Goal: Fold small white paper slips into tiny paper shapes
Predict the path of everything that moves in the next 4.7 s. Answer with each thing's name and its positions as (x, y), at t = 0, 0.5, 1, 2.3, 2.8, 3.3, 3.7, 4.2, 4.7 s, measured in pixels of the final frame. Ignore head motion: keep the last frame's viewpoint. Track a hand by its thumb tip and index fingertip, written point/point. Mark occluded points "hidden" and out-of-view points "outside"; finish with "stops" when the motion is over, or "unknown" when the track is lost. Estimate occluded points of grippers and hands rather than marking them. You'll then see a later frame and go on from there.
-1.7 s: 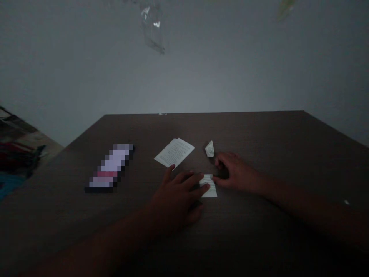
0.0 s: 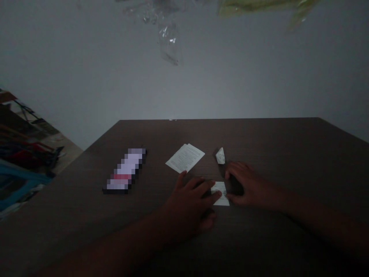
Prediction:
small white lined paper slip: (219, 194) (217, 193) (216, 194) (216, 193) (210, 197) (211, 196) (216, 197) (212, 194) (213, 191)
left hand: (214, 217)/(221, 196) (209, 214)/(220, 195) (209, 216)/(220, 197) (209, 214)/(218, 198) (208, 207)/(211, 194) (207, 206)/(214, 187) (207, 204)/(224, 193) (196, 195)/(203, 199) (203, 200)/(206, 196)
right hand: (228, 195)/(227, 183) (225, 194)/(225, 183) (222, 180)/(226, 177) (222, 182)/(227, 178) (218, 191)/(213, 184) (220, 196)/(214, 189) (220, 198)/(221, 199) (221, 201)/(216, 194) (223, 199)/(221, 203)

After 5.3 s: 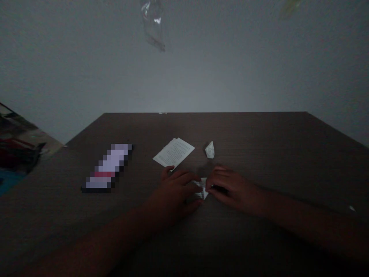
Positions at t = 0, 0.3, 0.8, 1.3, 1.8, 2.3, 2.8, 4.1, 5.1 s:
small white lined paper slip: (202, 189) (198, 186) (197, 184) (198, 184) (197, 185) (196, 184) (196, 184) (201, 185) (202, 190)
left hand: (197, 200)/(201, 195) (197, 198)/(198, 189) (196, 194)/(194, 187) (194, 193)/(195, 187) (192, 196)/(195, 189) (193, 194)/(198, 180) (194, 195)/(199, 184) (189, 192)/(201, 187) (194, 200)/(202, 191)
right hand: (207, 189)/(206, 193) (208, 192)/(200, 190) (209, 194)/(198, 188) (209, 194)/(196, 187) (209, 194)/(197, 187) (208, 196)/(196, 186) (207, 196)/(194, 186) (214, 194)/(205, 192) (210, 191)/(210, 187)

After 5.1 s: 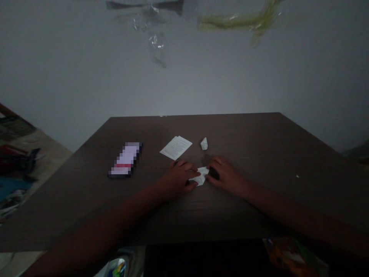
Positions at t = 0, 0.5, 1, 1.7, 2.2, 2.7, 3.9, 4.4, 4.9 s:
left hand: (194, 184)/(200, 177) (194, 187)/(201, 178) (193, 191)/(201, 181) (188, 186)/(198, 186) (192, 184)/(193, 187) (194, 181)/(196, 183) stops
right hand: (206, 176)/(206, 173) (210, 170)/(211, 168) (208, 189)/(199, 188) (208, 192)/(198, 191) unknown

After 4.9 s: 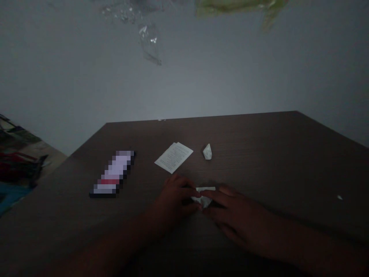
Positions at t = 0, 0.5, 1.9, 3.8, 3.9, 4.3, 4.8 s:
small white lined paper slip: (204, 196) (203, 196) (201, 196) (201, 196) (201, 197) (201, 195) (210, 205)
left hand: (196, 206)/(200, 199) (196, 208)/(198, 201) (183, 196)/(187, 192) (190, 205)/(192, 195) (186, 200)/(189, 193) (177, 185)/(181, 184) (190, 202)/(202, 204)

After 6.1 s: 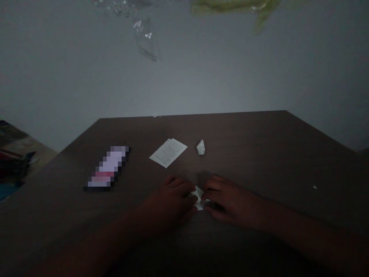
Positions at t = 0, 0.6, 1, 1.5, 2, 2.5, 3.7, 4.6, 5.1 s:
small white lined paper slip: (199, 199) (198, 196) (198, 195) (197, 195) (199, 193) (194, 184) (191, 186) (200, 187) (200, 186)
left hand: (191, 207)/(194, 207) (181, 204)/(190, 204) (184, 199)/(189, 201) (183, 198)/(186, 202) (191, 193)/(192, 195) (189, 184)/(188, 187) (181, 188)/(193, 184) (191, 196)/(200, 190) (195, 198)/(199, 190)
right hand: (203, 209)/(203, 207) (206, 200)/(205, 203) (208, 197)/(207, 202) (206, 199)/(207, 205) (203, 188)/(204, 193) (200, 200)/(191, 191) (200, 200)/(190, 187) (203, 187)/(200, 187) (201, 197)/(200, 186)

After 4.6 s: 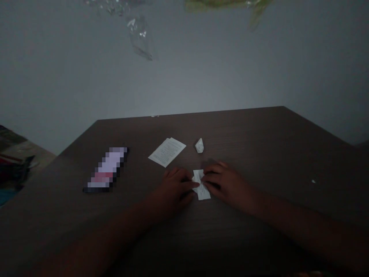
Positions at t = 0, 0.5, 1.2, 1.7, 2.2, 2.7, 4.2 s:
small white lined paper slip: (200, 185) (200, 184) (201, 185) (201, 188) (201, 187) (199, 187) (212, 176)
left hand: (190, 194)/(200, 188) (195, 196)/(199, 188) (196, 197)/(200, 182) (193, 200)/(197, 192) (190, 198)/(199, 187) (193, 199)/(199, 185) (190, 199)/(196, 199)
right hand: (203, 184)/(200, 185) (201, 195)/(200, 184) (200, 176)/(206, 175) (201, 184)/(205, 179) (201, 169)/(208, 169) (198, 200)/(197, 183) (212, 165)/(216, 164)

